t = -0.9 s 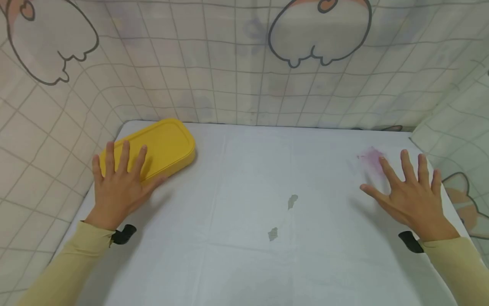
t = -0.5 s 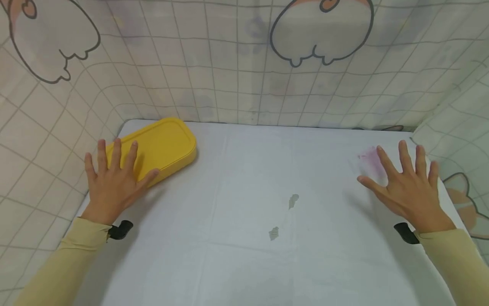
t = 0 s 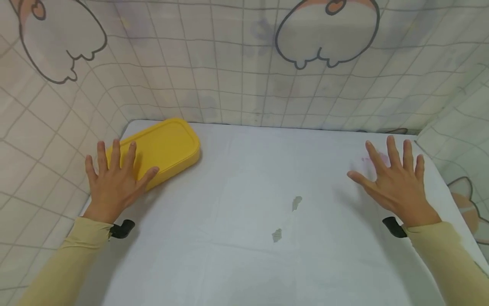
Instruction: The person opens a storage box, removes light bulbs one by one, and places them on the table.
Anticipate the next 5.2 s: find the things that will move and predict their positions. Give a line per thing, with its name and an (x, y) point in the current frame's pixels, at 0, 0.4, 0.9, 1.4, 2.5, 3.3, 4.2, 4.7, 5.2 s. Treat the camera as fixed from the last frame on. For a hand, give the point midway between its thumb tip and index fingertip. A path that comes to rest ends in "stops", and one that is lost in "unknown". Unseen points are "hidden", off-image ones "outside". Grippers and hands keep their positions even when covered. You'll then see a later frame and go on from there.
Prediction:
yellow plastic storage box: (154, 158) (154, 158) (154, 158) (154, 158) (154, 158) (162, 163) (170, 164) (181, 167) (194, 169)
yellow plastic lid: (152, 150) (152, 150) (152, 150) (152, 150) (152, 150) (161, 157) (170, 159) (180, 162) (193, 165)
left hand: (148, 157) (144, 155) (134, 156) (123, 158) (121, 170) (129, 170) (138, 171) (147, 172) (159, 173)

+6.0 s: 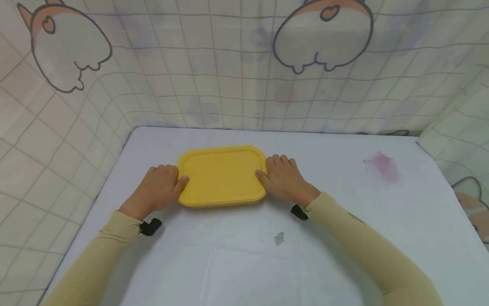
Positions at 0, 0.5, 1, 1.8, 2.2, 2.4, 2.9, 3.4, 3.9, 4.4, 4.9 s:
yellow plastic storage box: (223, 180) (243, 187) (260, 197) (272, 205) stops
yellow plastic lid: (222, 176) (242, 184) (260, 195) (272, 202) stops
left hand: (182, 181) (199, 186) (214, 194) (225, 200) (224, 192) (222, 184) (226, 180) (227, 183) (226, 184) stops
right hand: (264, 173) (285, 185) (304, 197) (315, 205) (314, 196) (318, 188) (314, 186) (315, 189) stops

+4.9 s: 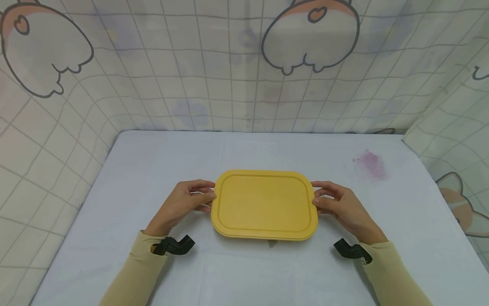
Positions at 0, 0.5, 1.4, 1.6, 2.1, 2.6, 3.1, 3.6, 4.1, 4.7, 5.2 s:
yellow plastic lid: (264, 204) (265, 205) (266, 205) (266, 204) (267, 202) (265, 198) (264, 185) (262, 167) (263, 149) (260, 144) (261, 149)
left hand: (216, 190) (217, 191) (217, 192) (216, 191) (218, 189) (216, 186) (214, 175) (213, 159) (217, 141) (221, 137) (224, 142)
right hand: (309, 192) (309, 192) (310, 191) (311, 191) (312, 189) (310, 183) (309, 172) (306, 155) (304, 140) (297, 137) (296, 143)

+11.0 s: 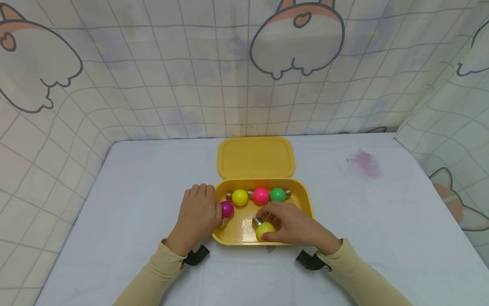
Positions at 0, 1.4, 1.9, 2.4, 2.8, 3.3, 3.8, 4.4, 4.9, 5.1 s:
yellow light bulb: (264, 230) (264, 225) (268, 221) (278, 211) (288, 202) (302, 189) (310, 181) (322, 174) (325, 176) (326, 177)
right hand: (259, 226) (259, 220) (263, 215) (274, 205) (284, 196) (298, 183) (309, 175) (318, 169) (320, 171) (321, 172)

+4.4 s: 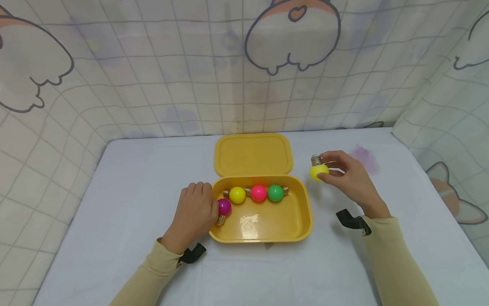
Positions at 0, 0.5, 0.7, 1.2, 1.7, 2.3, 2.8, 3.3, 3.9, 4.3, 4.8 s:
yellow light bulb: (319, 171) (322, 173) (323, 174) (324, 177) (327, 180) stops
right hand: (315, 166) (318, 167) (318, 169) (319, 172) (320, 175) (320, 174) (324, 172) (314, 167) (285, 184) (277, 188) (273, 192)

